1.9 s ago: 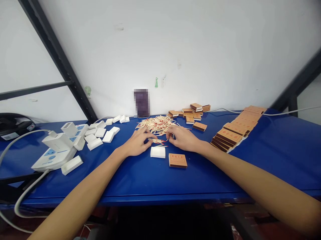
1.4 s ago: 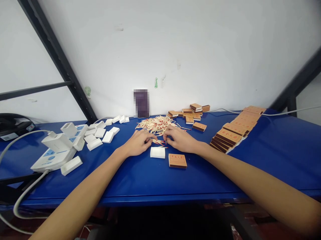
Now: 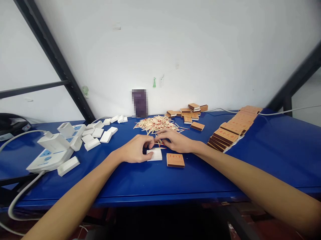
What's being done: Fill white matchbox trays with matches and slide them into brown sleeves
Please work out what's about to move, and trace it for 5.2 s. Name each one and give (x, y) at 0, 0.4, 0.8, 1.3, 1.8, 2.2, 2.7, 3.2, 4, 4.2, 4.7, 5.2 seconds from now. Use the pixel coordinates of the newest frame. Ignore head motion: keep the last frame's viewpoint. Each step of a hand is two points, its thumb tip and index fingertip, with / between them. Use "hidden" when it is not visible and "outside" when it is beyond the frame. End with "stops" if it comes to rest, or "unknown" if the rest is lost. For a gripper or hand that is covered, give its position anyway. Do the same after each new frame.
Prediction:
left hand: (151, 153)/(150, 150) (153, 145)/(149, 148) (155, 146)/(155, 147) (153, 145)/(153, 147) (156, 147)/(154, 147) (156, 149)/(154, 148) (154, 148)/(155, 149) (151, 149)/(149, 148) (141, 145)/(146, 143) (144, 142)/(147, 141) (146, 145)/(147, 146) (156, 147)/(155, 148)
right hand: (164, 141)/(153, 143) (164, 142)/(156, 150) (163, 141)/(154, 146) (159, 142)/(153, 146) (158, 142)/(153, 145) (157, 141)/(153, 143) (171, 139)/(167, 139) (173, 138)/(174, 140) (175, 137)/(172, 137) (176, 138)/(173, 140) (174, 139)/(169, 140) (174, 148)/(173, 151)

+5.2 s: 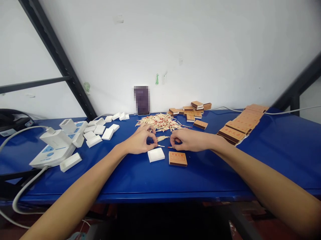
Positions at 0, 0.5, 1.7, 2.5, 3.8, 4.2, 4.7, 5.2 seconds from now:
left hand: (158, 145)/(157, 146) (163, 134)/(164, 132) (157, 147)/(149, 147) (155, 143)/(157, 142) (153, 142)/(158, 141) (153, 144)/(155, 144) (155, 144)/(157, 145) (152, 140)/(156, 141)
right hand: (176, 146)/(175, 149) (172, 132)/(173, 133) (162, 142)/(163, 140) (164, 144)/(165, 145) (162, 143)/(162, 144) (161, 145)/(160, 144) (162, 146)/(161, 146) (168, 156)/(175, 152)

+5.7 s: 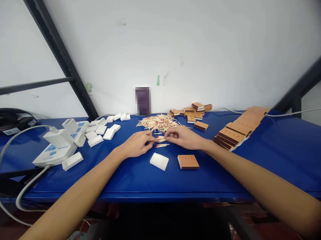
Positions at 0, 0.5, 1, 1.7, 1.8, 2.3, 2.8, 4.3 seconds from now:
left hand: (153, 142)/(160, 143) (153, 143)/(160, 142) (152, 144)/(159, 146) (151, 141)/(156, 140) (151, 141)/(156, 141) (152, 142)/(156, 142) (152, 142)/(155, 141) (162, 147)/(161, 146)
right hand: (165, 139)/(166, 141) (165, 139)/(164, 140) (165, 138)/(164, 140) (165, 141)/(164, 143) (165, 141)/(164, 144) (165, 140)/(165, 141) (167, 142)/(167, 143) (160, 147)/(161, 146)

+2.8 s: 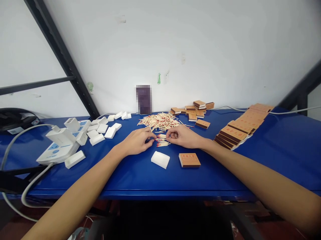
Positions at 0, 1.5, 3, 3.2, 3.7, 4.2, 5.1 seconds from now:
small bunch of red-tipped matches: (162, 141) (161, 140) (160, 142) (161, 142) (160, 154) stops
left hand: (153, 140)/(156, 139) (163, 145)/(162, 145) (156, 145)/(157, 144) (157, 144)/(158, 144) (156, 156)/(157, 156) (158, 156)/(162, 154) (160, 155)/(160, 153)
right hand: (167, 140)/(168, 141) (161, 145)/(162, 145) (165, 146)/(164, 146) (165, 145)/(164, 146) (163, 158)/(164, 156) (164, 153)/(165, 153) (164, 155)/(161, 155)

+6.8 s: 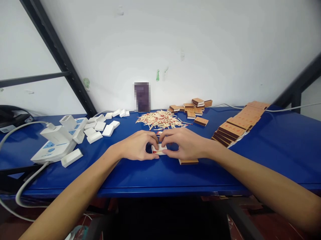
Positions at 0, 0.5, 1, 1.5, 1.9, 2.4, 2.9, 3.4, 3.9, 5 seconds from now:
left hand: (160, 158)/(159, 153) (155, 135)/(157, 135) (157, 138)/(158, 136) (155, 137)/(157, 138) (156, 137)/(159, 135) (155, 137)/(160, 134) (151, 136)/(157, 132) (151, 135)/(158, 129) (148, 134)/(151, 132) (148, 136)/(151, 139)
right hand: (166, 149)/(164, 149) (168, 135)/(164, 133) (165, 134)/(163, 134) (165, 135)/(163, 136) (165, 135)/(163, 137) (166, 135)/(161, 137) (168, 132)/(163, 135) (174, 127)/(168, 127) (170, 131)/(163, 131) (166, 131)/(159, 129)

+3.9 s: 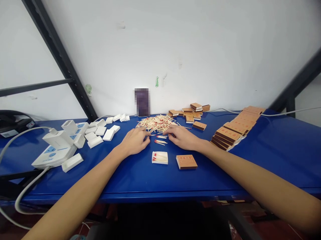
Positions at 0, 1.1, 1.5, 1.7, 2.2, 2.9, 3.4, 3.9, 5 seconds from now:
small bunch of red-tipped matches: (161, 141) (161, 141) (161, 141) (160, 145) (160, 145) (159, 144) (161, 143) (161, 142) (162, 153)
left hand: (148, 138)/(151, 137) (147, 140)/(151, 143) (153, 142)/(156, 142) (155, 146)/(158, 142) (155, 143)/(157, 141) (159, 145)/(158, 145) (159, 144)/(154, 146) (158, 143)/(154, 146) (157, 151)/(158, 151)
right hand: (169, 135)/(163, 136) (166, 136)/(159, 134) (163, 139)/(161, 142) (164, 137)/(164, 142) (162, 139)/(156, 140) (160, 146)/(161, 145) (162, 145)/(162, 146) (162, 145)/(164, 145) (168, 151)/(167, 153)

